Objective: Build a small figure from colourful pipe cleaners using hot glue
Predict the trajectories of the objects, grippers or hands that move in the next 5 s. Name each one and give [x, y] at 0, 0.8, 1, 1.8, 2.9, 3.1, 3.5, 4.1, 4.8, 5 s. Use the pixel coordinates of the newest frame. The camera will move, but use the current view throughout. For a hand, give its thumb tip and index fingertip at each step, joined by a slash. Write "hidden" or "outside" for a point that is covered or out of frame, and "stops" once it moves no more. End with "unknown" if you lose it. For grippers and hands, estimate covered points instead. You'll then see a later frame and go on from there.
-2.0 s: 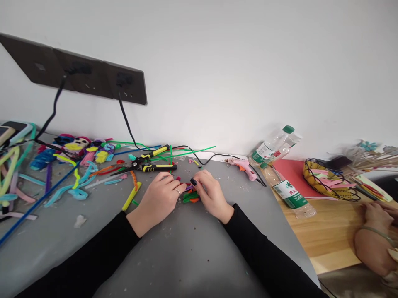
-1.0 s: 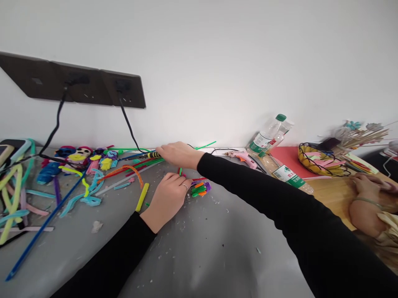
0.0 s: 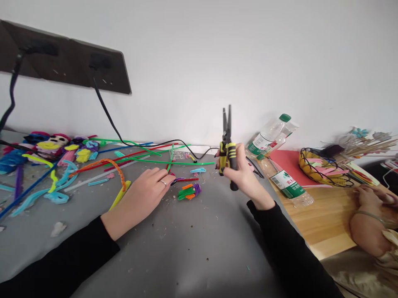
black and yellow wire cutters: [227, 147] [199, 180] stops
short purple pipe cleaner: [175, 180] [168, 176] stops
left hand: [169, 180]/[172, 184] [159, 177]/[167, 177] [158, 177]/[168, 178] stops
right hand: [223, 170]/[219, 148] [214, 186]/[204, 173] [213, 185]/[205, 173] [211, 186]/[204, 172] [211, 182]/[203, 171] [212, 182]/[203, 171] [210, 183]/[202, 171] [211, 181]/[202, 171] [213, 180]/[204, 171] [214, 181]/[204, 170]

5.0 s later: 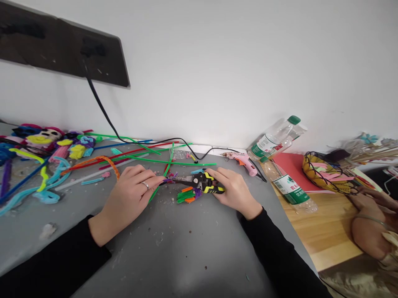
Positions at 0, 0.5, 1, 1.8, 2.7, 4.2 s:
black and yellow wire cutters: [200, 181] [208, 172] [200, 188] [199, 196] [197, 194] [206, 159]
short purple pipe cleaner: [165, 180] [163, 176] [148, 175] [152, 179] [154, 184] [159, 183]
left hand: [158, 179]/[166, 182] [154, 176]/[162, 179] [151, 171]/[153, 184] [155, 176]/[158, 184] [158, 182]/[164, 185] [161, 180]/[166, 182]
right hand: [215, 184]/[205, 172] [219, 184]/[210, 166] [211, 209]/[199, 197] [205, 225]/[205, 212] [203, 220]/[200, 212] [214, 169]/[204, 152]

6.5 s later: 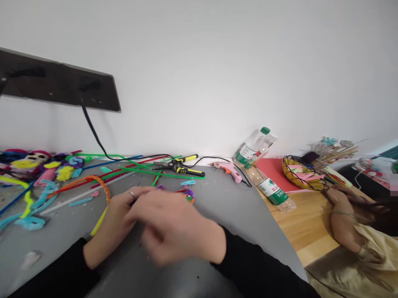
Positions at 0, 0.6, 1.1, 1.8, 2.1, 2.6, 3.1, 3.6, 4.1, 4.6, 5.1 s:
short purple pipe cleaner: [161, 188] [157, 197] [163, 181] [164, 192] [161, 200] [161, 200] [160, 196] [161, 201] [160, 195] [163, 203] [158, 197]
left hand: [151, 197]/[155, 196] [155, 199]/[163, 195] [149, 188]/[148, 197] [152, 196]/[154, 200] [156, 199]/[156, 203] [159, 201]/[154, 214] [155, 198]/[158, 201] [155, 201]/[160, 205] [152, 195]/[153, 202] [159, 204]/[159, 209] [153, 197]/[153, 203]
right hand: [137, 225]/[118, 227] [173, 192]/[165, 194] [182, 185]/[175, 185] [171, 191]/[164, 186] [169, 196]/[162, 200] [169, 197]/[163, 202] [172, 193]/[162, 196] [170, 195]/[164, 198] [172, 193]/[161, 192] [172, 194]/[161, 197] [170, 197]/[159, 198]

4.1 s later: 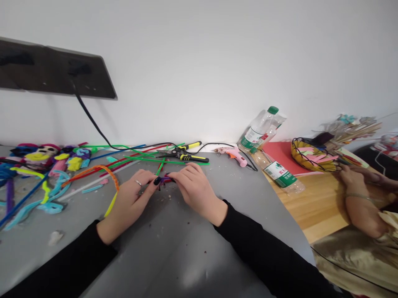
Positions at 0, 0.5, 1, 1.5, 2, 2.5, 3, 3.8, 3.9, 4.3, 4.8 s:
short purple pipe cleaner: [165, 180] [168, 188] [163, 182] [164, 181] [164, 182] [164, 177] [168, 186] [161, 181] [162, 180] [168, 185] [164, 182]
left hand: [157, 180]/[159, 187] [165, 189]/[166, 193] [158, 181]/[159, 188] [157, 175]/[155, 188] [158, 180]/[159, 187] [156, 176]/[156, 186] [165, 187]/[165, 189] [160, 178]/[155, 180] [160, 178]/[156, 181] [166, 184]/[167, 187] [159, 181]/[161, 184]
right hand: [176, 178]/[166, 178] [177, 179]/[167, 182] [175, 182]/[165, 183] [175, 178]/[168, 180] [172, 181]/[166, 184] [177, 175]/[170, 177] [179, 177]/[168, 182] [167, 186]/[164, 191] [169, 183]/[166, 187] [176, 179]/[169, 184] [174, 180]/[168, 183]

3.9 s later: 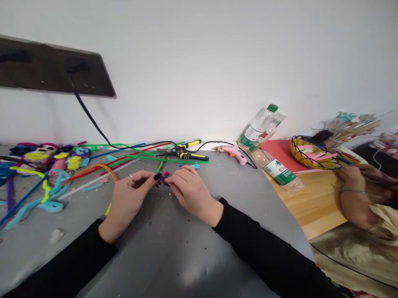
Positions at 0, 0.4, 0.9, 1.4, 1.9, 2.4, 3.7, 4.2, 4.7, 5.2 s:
short purple pipe cleaner: [162, 179] [168, 183] [164, 180] [168, 178] [168, 184] [168, 183] [167, 180] stops
left hand: [160, 176]/[156, 179] [166, 183]/[167, 185] [159, 180]/[161, 183] [164, 180]/[164, 182] [165, 185]/[169, 187] [164, 184]/[167, 185] [163, 181]/[164, 180] [161, 179]/[163, 181] [164, 180]/[163, 181] [161, 181]/[165, 183]
right hand: [169, 181]/[166, 185] [176, 177]/[169, 182] [174, 178]/[168, 181] [176, 175]/[171, 177] [174, 180]/[169, 187] [173, 179]/[167, 182] [175, 178]/[168, 181] [173, 178]/[168, 180] [175, 177]/[169, 179] [172, 181]/[166, 181]

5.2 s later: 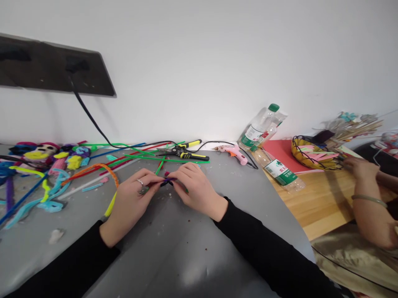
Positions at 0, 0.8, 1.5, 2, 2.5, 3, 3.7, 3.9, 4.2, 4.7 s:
left hand: [161, 181]/[165, 183] [157, 180]/[161, 182] [164, 182]/[165, 182] [163, 184]/[167, 185] [161, 185]/[165, 186] [161, 185]/[164, 186] [162, 187]/[169, 187] [161, 186]/[166, 188] [157, 185]/[163, 189] [157, 186]/[163, 191]
right hand: [172, 181]/[167, 181] [175, 183]/[173, 188] [171, 179]/[172, 184] [173, 184]/[174, 190] [170, 181]/[175, 184] [170, 182]/[174, 185] [174, 187]/[173, 191] [173, 187]/[173, 189] [163, 189]/[172, 181] [165, 188]/[169, 181]

